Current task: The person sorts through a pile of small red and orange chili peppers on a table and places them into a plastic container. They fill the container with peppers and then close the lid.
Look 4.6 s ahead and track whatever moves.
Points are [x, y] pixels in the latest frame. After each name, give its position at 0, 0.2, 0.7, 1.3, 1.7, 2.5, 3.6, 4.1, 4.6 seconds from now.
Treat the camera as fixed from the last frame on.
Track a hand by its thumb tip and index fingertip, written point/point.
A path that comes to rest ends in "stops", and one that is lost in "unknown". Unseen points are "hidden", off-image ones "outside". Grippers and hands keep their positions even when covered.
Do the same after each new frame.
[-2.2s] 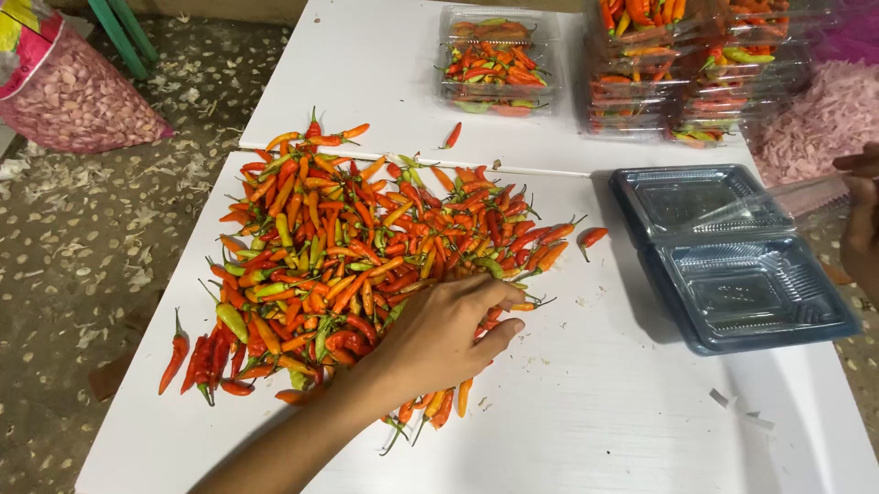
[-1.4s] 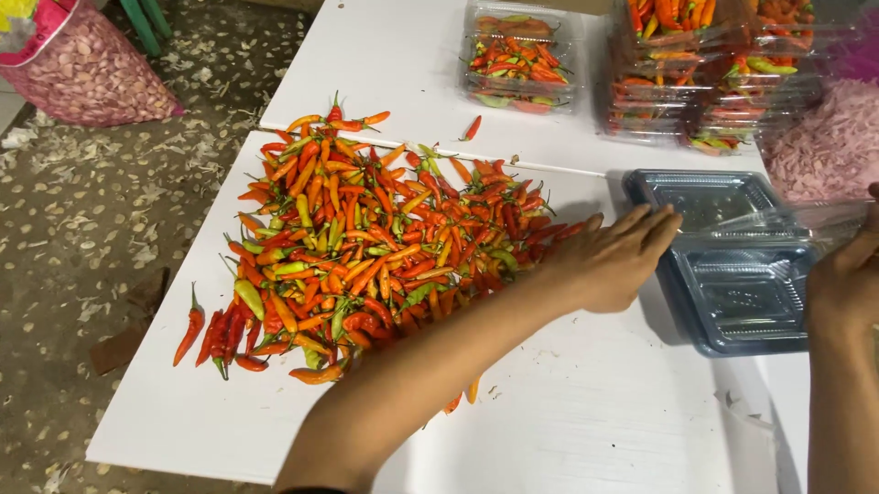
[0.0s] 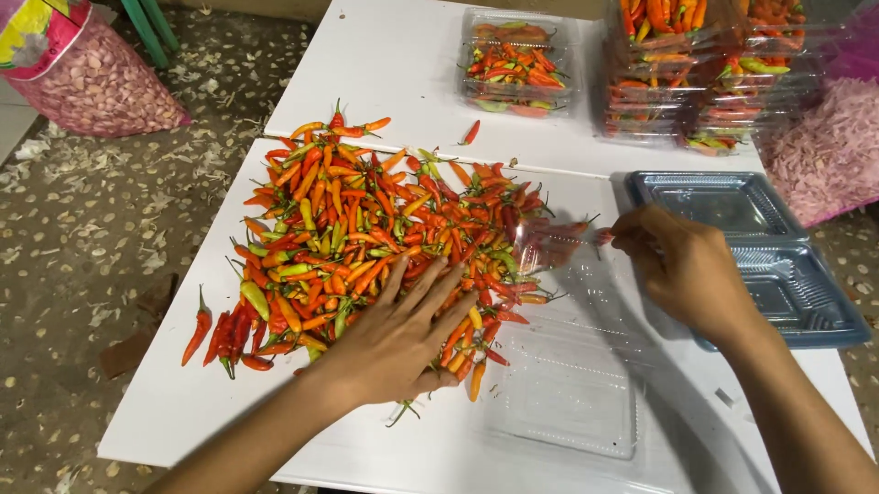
handful of chili peppers: hidden hidden [455, 290] [450, 293] [459, 256] [509, 277] [491, 257] [487, 253] [484, 248]
long orange-red chili pepper: hidden hidden hidden hidden hidden hidden [596, 280] [621, 292] hidden
golden orange chili pepper: hidden hidden hidden hidden hidden [483, 282] [464, 259] [461, 255] [459, 250]
left hand: [457, 381]/[477, 294] [460, 355]/[474, 277] [483, 348]/[493, 283] [466, 316]/[478, 297] [435, 265]/[466, 253] [504, 284]/[530, 257] [486, 259]/[503, 232] [486, 253]/[498, 228] [484, 250]/[496, 223]
right hand: [626, 242]/[613, 234] [615, 243]/[608, 235] [613, 251]/[600, 238] [655, 264]/[649, 255] [631, 348]/[621, 310] [559, 309]/[560, 266] [645, 285]/[640, 284] [667, 300]/[671, 305] [570, 344]/[573, 348]

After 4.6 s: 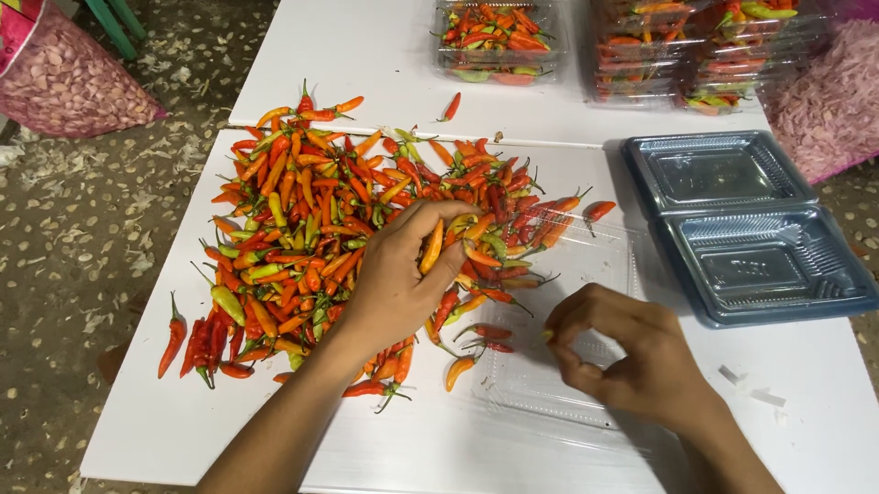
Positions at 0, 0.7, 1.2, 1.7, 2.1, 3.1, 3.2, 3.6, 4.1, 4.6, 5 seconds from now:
handful of chili peppers: [460, 242] [454, 239] [458, 241] [460, 244] [462, 245] [508, 293] [507, 293] [487, 275] [507, 313] [486, 286] [450, 252]
small red chili pepper: hidden [496, 293] [519, 316] [587, 291] [558, 307] [525, 348] stops
small orange chili pepper: hidden hidden hidden hidden hidden [543, 322] [551, 317] [538, 336] [529, 366] stops
yellow-orange chili pepper: hidden hidden hidden hidden hidden hidden hidden hidden [543, 318] [550, 315] [560, 296]
golden orange chili pepper: [433, 246] [428, 245] [433, 249] [435, 250] [435, 250] [492, 306] [490, 303] [468, 284] [491, 316] [468, 289] [433, 254]
left hand: [460, 244]/[472, 213] [453, 244]/[470, 212] [459, 246]/[474, 217] [460, 248]/[476, 216] [462, 249]/[476, 218] [517, 299]/[534, 276] [514, 296]/[532, 274] [501, 282]/[510, 252] [534, 326]/[539, 307] [511, 298]/[516, 282] [463, 253]/[462, 241]
right hand: [558, 342]/[561, 347] [528, 330]/[524, 318] [550, 316]/[546, 316] [613, 295]/[599, 280] [590, 313]/[570, 303] [549, 336]/[545, 320] [554, 332]/[556, 315] [543, 360]/[541, 346] [548, 339]/[554, 302] [573, 325]/[568, 310] [580, 308]/[583, 296]

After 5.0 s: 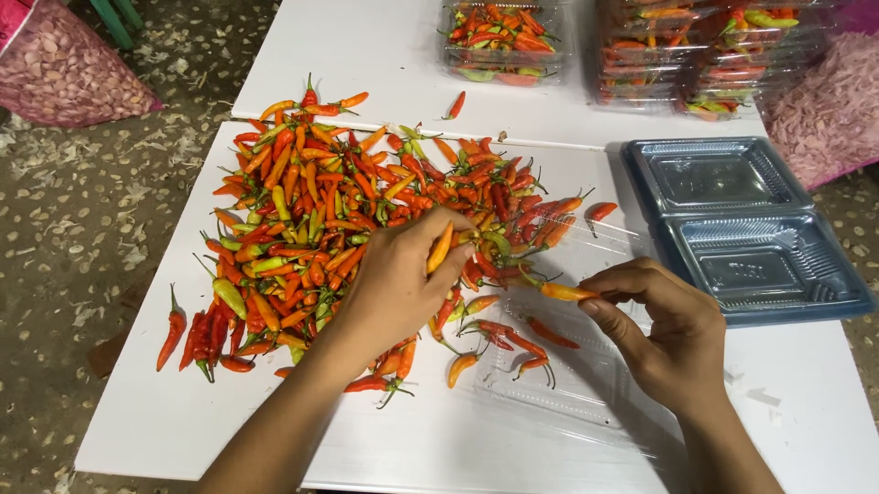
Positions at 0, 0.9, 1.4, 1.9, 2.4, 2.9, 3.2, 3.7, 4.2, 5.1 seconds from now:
handful of chili peppers: [456, 247] [444, 250] [459, 269] [462, 270] [460, 264] [458, 261] [453, 254] [481, 274] [484, 275] [462, 257]
yellow-orange chili pepper: [564, 292] [563, 290] [531, 295] [532, 294] [556, 277] [595, 267] [576, 289] [561, 328] [547, 367] [547, 367]
bright orange chili pepper: hidden hidden hidden hidden hidden hidden hidden [501, 319] [532, 318] [573, 289]
slim light orange chili pepper: hidden hidden hidden hidden hidden hidden hidden hidden [500, 330] [489, 305]
golden orange chili pepper: [439, 248] [433, 251] [451, 272] [454, 272] [451, 265] [447, 260] [441, 254] [467, 271] [471, 274] [447, 254]
left hand: [469, 248]/[469, 236] [456, 251]/[465, 251] [478, 276]/[487, 274] [477, 276]/[485, 272] [471, 267]/[480, 266] [479, 260]/[482, 256] [481, 255]/[485, 255] [510, 270]/[517, 270] [514, 273]/[521, 275] [490, 246]/[494, 255]
right hand: [584, 305]/[587, 293] [581, 304]/[584, 292] [553, 308]/[551, 296] [556, 305]/[552, 295] [577, 286]/[577, 279] [607, 287]/[616, 271] [590, 300]/[589, 286] [531, 361]/[531, 324] [568, 334]/[556, 325] [590, 299]/[591, 294]

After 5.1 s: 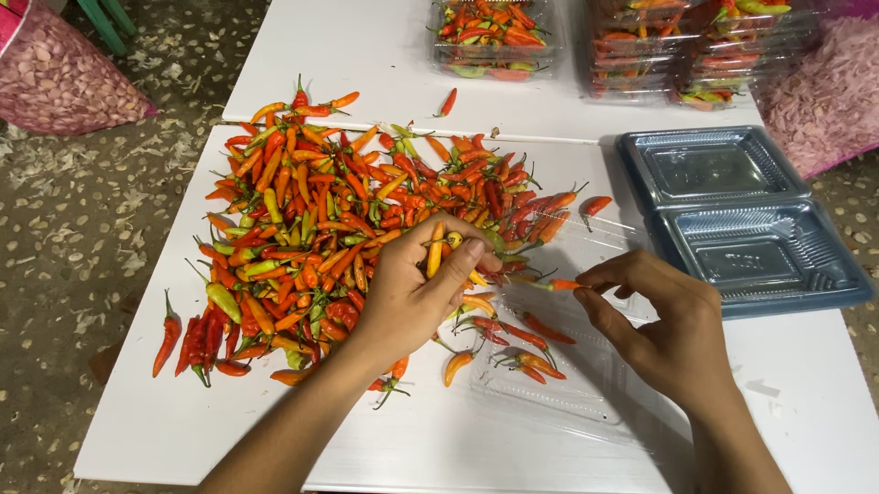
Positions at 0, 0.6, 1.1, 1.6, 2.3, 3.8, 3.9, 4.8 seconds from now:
handful of chili peppers: [449, 255] [454, 256] [478, 276] [450, 254] [460, 262] [472, 268] [473, 267] [494, 302]
bright orange chili pepper: [563, 284] [529, 335] [528, 335] [528, 335] [528, 335] hidden hidden hidden
slim light orange chili pepper: [478, 303] [489, 308] [506, 330] [545, 297] [568, 292] [520, 331] [515, 329] hidden
yellow chili pepper: [475, 276] [481, 278] [503, 301] [479, 274] [479, 287] hidden hidden [528, 298]
golden orange chili pepper: [434, 252] [437, 253] [460, 273] [433, 251] [442, 258] [460, 268] [461, 267] [487, 304]
left hand: [477, 243]/[482, 253] [478, 248]/[486, 256] [503, 273]/[512, 276] [476, 241]/[493, 241] [486, 252]/[509, 230] [502, 269]/[518, 265] [505, 273]/[518, 260] [532, 315]/[535, 286]
right hand: [580, 294]/[582, 289] [546, 337]/[547, 337] [515, 360]/[509, 336] [553, 322]/[562, 310] [576, 304]/[569, 297] [533, 335]/[528, 320] [533, 332]/[525, 318] [560, 309]/[562, 308]

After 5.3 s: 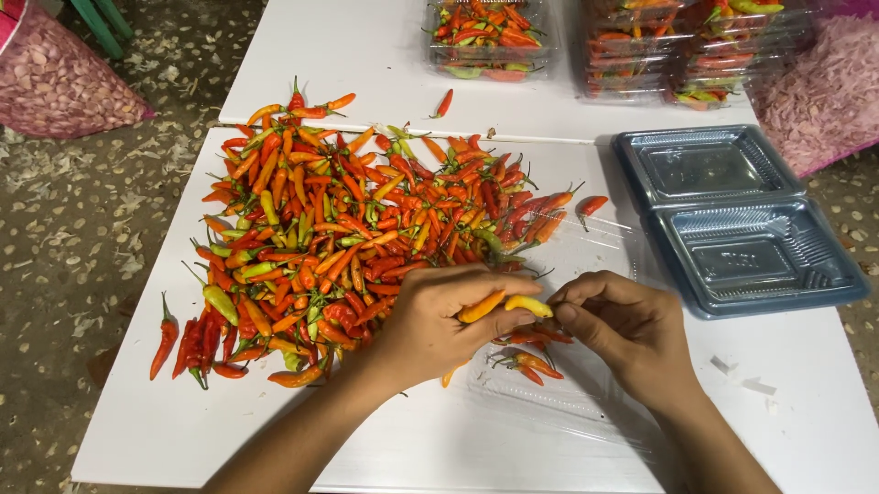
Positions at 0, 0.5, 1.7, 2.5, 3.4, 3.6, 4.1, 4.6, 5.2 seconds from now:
handful of chili peppers: [488, 306] [492, 313] [486, 327] [480, 316] [451, 312] [454, 313] [433, 287] [462, 304] [474, 315]
yellow chili pepper: [529, 305] [525, 314] [522, 349] stops
golden orange chili pepper: [481, 307] [488, 313] [512, 329] [548, 299] hidden hidden [528, 341] hidden hidden
light green chili pepper: hidden hidden hidden hidden [453, 331] [462, 335] [529, 307] stops
left hand: [529, 312]/[533, 287] [533, 334]/[510, 312] [528, 330]/[486, 328] [524, 307]/[515, 298] [433, 239]/[454, 285] [425, 249]/[459, 294] [425, 234]/[446, 261] [522, 304]/[528, 277] [529, 314]/[526, 293]
right hand: [563, 314]/[560, 308] [553, 342]/[551, 291] [550, 342]/[532, 311] [582, 296]/[576, 299] [505, 384]/[476, 355] [493, 396]/[458, 369] [562, 348]/[567, 336] [570, 328]/[572, 316] [558, 331]/[575, 275]

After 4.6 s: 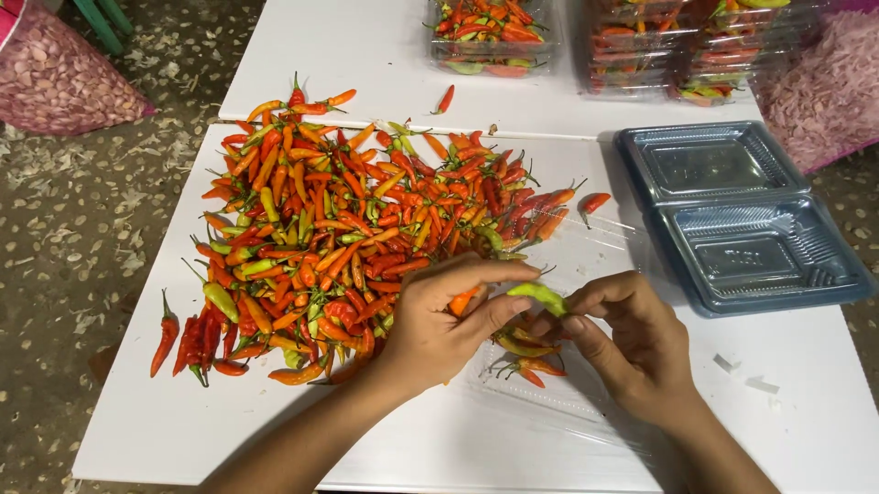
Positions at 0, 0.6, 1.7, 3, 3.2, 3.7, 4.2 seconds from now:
handful of chili peppers: [466, 301] [477, 312] [507, 319] [490, 322] [489, 318] [484, 320] [474, 275]
light green chili pepper: [537, 295] [539, 300] [525, 355] stops
deep orange chili pepper: [464, 299] [477, 309] [518, 314] [563, 305] [569, 298] [557, 306] [526, 338]
left hand: [526, 301]/[532, 274] [533, 312]/[529, 290] [540, 327]/[548, 267] [518, 297]/[518, 284] [518, 297]/[520, 286] [524, 302]/[529, 294] [472, 286]/[517, 250]
right hand: [574, 325]/[577, 313] [562, 329]/[579, 272] [553, 326]/[559, 315] [565, 311]/[562, 296] [559, 315]/[558, 297] [551, 320]/[552, 298] [522, 354]/[500, 318]

